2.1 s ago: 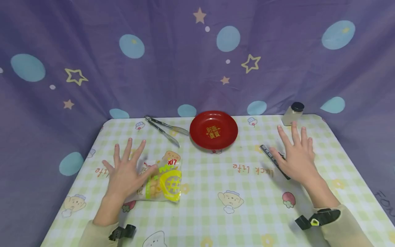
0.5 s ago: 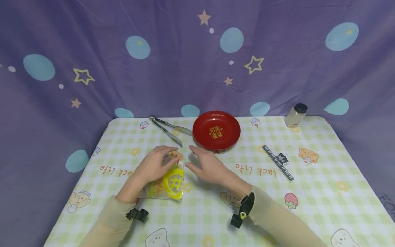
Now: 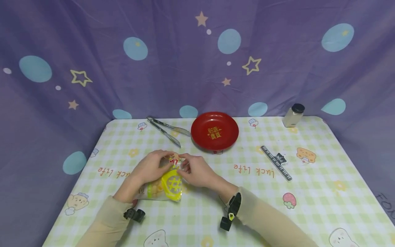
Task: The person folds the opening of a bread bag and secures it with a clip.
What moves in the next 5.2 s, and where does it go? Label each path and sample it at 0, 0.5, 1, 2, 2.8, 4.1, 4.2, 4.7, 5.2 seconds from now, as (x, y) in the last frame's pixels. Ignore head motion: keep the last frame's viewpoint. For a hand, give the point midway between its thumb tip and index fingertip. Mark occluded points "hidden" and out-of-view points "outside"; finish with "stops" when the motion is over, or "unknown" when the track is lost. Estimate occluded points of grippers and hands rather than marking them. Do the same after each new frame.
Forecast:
left hand: (169, 159) (164, 162) (163, 161) (163, 164) (158, 165) (164, 165) (163, 164) stops
right hand: (173, 164) (174, 165) (174, 169) (175, 169) (174, 172) (171, 171) (171, 170) (173, 172) (174, 174)

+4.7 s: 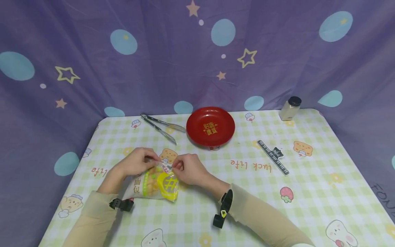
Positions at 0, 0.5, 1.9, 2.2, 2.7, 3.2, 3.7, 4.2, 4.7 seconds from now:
right hand: (168, 170) (170, 172) (187, 152) (213, 141) (255, 134) (268, 146) (271, 151) (272, 151) (269, 153)

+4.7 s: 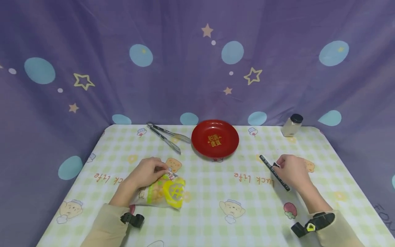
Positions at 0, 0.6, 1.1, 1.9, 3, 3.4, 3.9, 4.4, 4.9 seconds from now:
black piano-key clip: (275, 172) (273, 172) (263, 166) (218, 174) (195, 184) (193, 185) stops
left hand: (165, 171) (163, 172) (163, 171) (163, 171) (164, 171) (163, 171) (162, 166) (158, 182) (158, 184)
right hand: (273, 168) (267, 168) (259, 160) (214, 168) (190, 177) (188, 178) (187, 178) (188, 179) (187, 181)

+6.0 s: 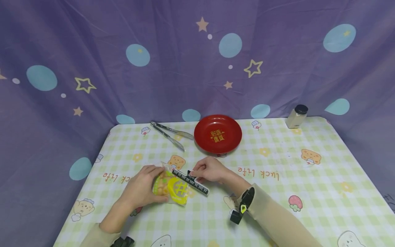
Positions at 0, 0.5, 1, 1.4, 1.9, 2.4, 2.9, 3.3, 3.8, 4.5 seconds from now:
black piano-key clip: (191, 180) (188, 179) (186, 179) (185, 178) (184, 176) (181, 175) (178, 174) (177, 173) (174, 172) (173, 172)
right hand: (187, 175) (185, 174) (183, 173) (182, 172) (181, 170) (178, 169) (174, 168) (173, 167) (170, 166) (169, 165)

